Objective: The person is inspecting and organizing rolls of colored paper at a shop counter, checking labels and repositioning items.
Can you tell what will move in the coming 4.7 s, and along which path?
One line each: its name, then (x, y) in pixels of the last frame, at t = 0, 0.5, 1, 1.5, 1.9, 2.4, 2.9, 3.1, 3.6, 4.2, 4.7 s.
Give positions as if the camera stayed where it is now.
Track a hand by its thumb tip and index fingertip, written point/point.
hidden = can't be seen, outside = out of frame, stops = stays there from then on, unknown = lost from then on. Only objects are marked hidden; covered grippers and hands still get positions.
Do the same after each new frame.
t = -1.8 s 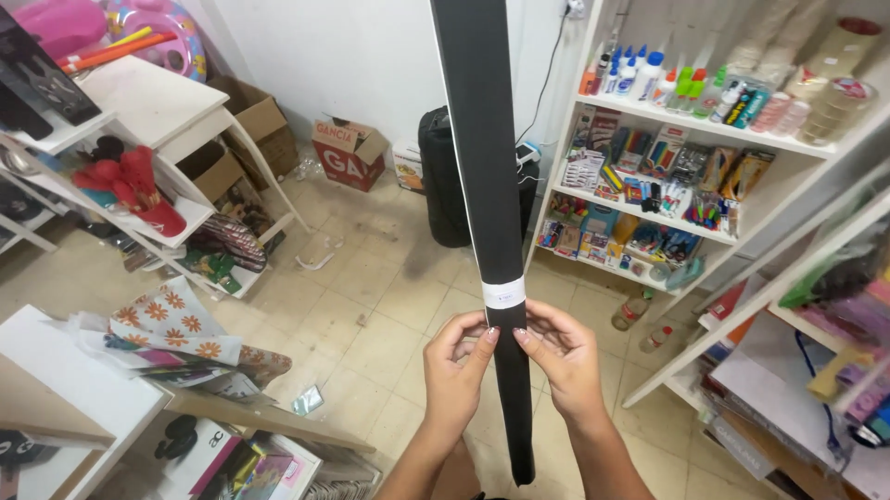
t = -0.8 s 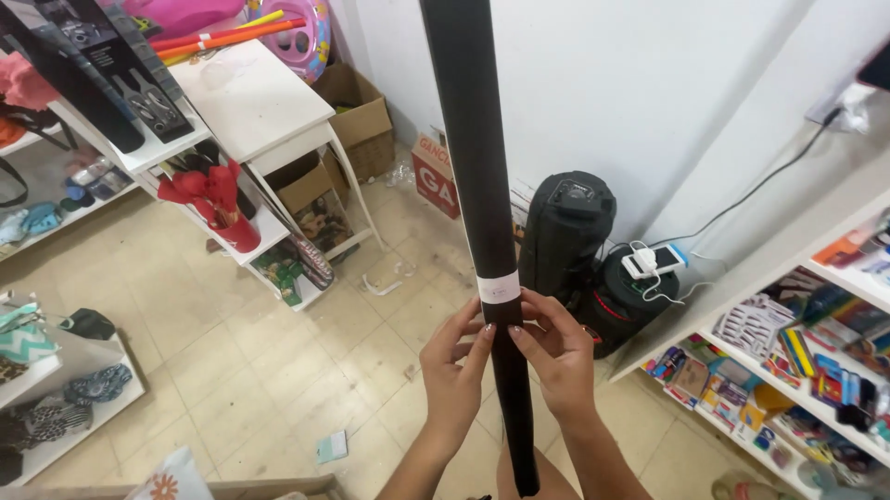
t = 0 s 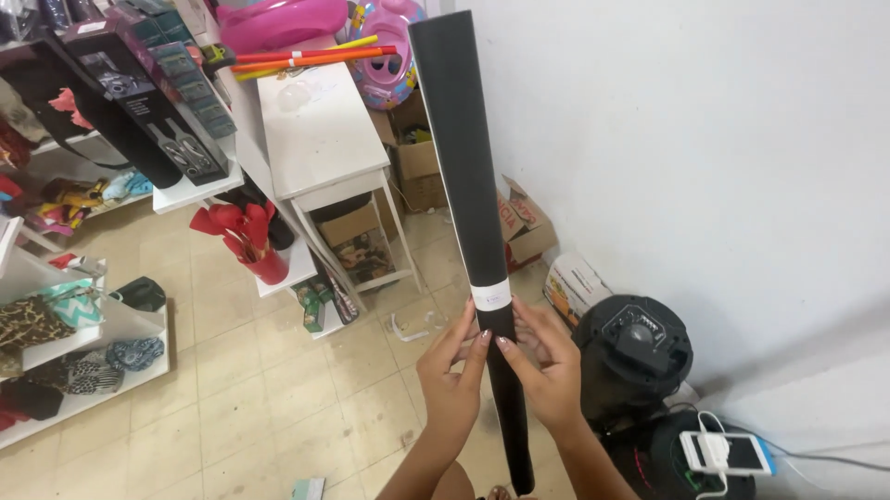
black paper roll with white label: (491, 296) (476, 177) (426, 90) (412, 43) (422, 10) outside outside outside outside outside outside
left hand: (486, 337)/(471, 302) (474, 214)/(461, 188) (429, 124)/(416, 104) (417, 74)/(403, 59) (429, 37)/(413, 27) (419, 20)/(403, 12) outside outside outside outside outside
right hand: (502, 341)/(513, 299) (485, 215)/(493, 183) (437, 124)/(442, 98) (424, 71)/(424, 51) (435, 33)/(433, 15) (425, 22)/(420, 7) outside outside outside outside outside

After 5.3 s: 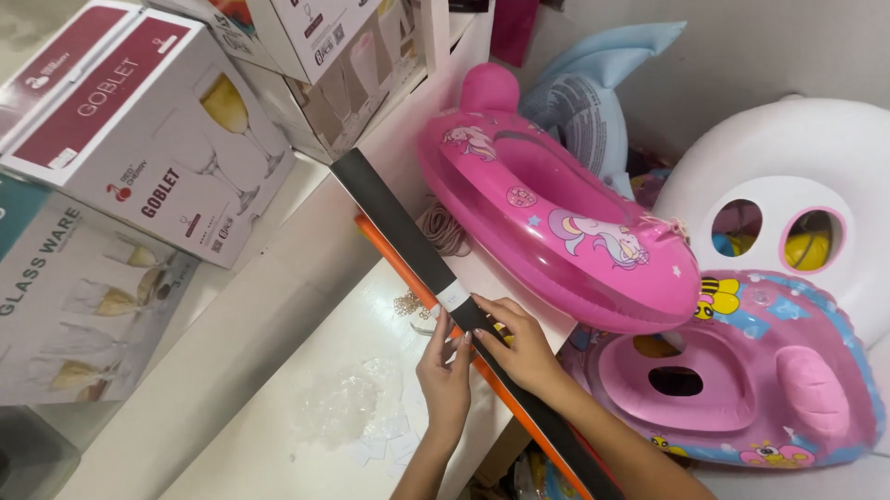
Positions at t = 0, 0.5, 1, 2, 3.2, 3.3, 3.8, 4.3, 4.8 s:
black paper roll with white label: (453, 296) (439, 282) (442, 286) (437, 292) hidden hidden hidden hidden hidden
left hand: (467, 335)/(439, 306) (454, 320)/(431, 298) (456, 322)/(434, 298) (411, 365)/(404, 339) outside outside outside outside unknown
right hand: (478, 331)/(469, 295) (464, 311)/(457, 282) (465, 316)/(463, 291) (434, 356)/(417, 334) outside outside outside outside outside

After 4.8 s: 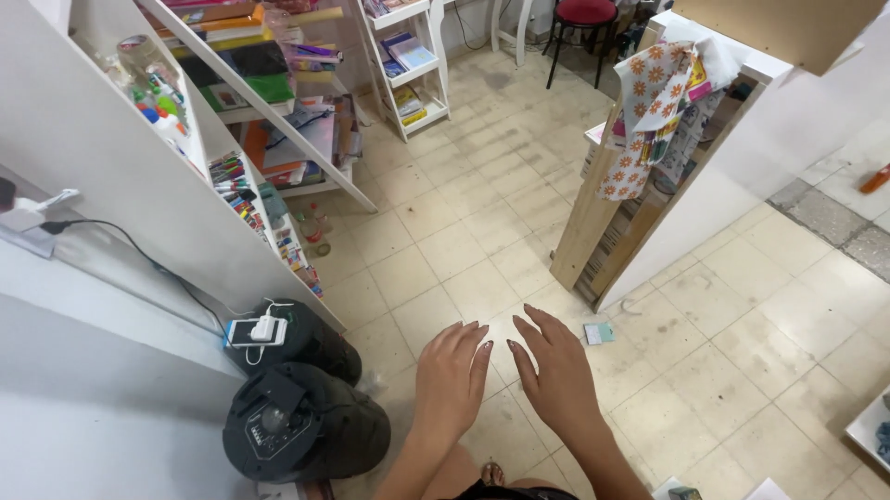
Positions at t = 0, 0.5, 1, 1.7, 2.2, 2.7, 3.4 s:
left hand: (487, 346)/(487, 328) (459, 213)/(462, 207) (440, 118)/(443, 117) (493, 26)/(495, 28) outside outside outside
right hand: (514, 345)/(514, 320) (487, 227)/(487, 212) (462, 134)/(466, 124) (512, 37)/(518, 28) (545, 6)/(551, 0) outside outside

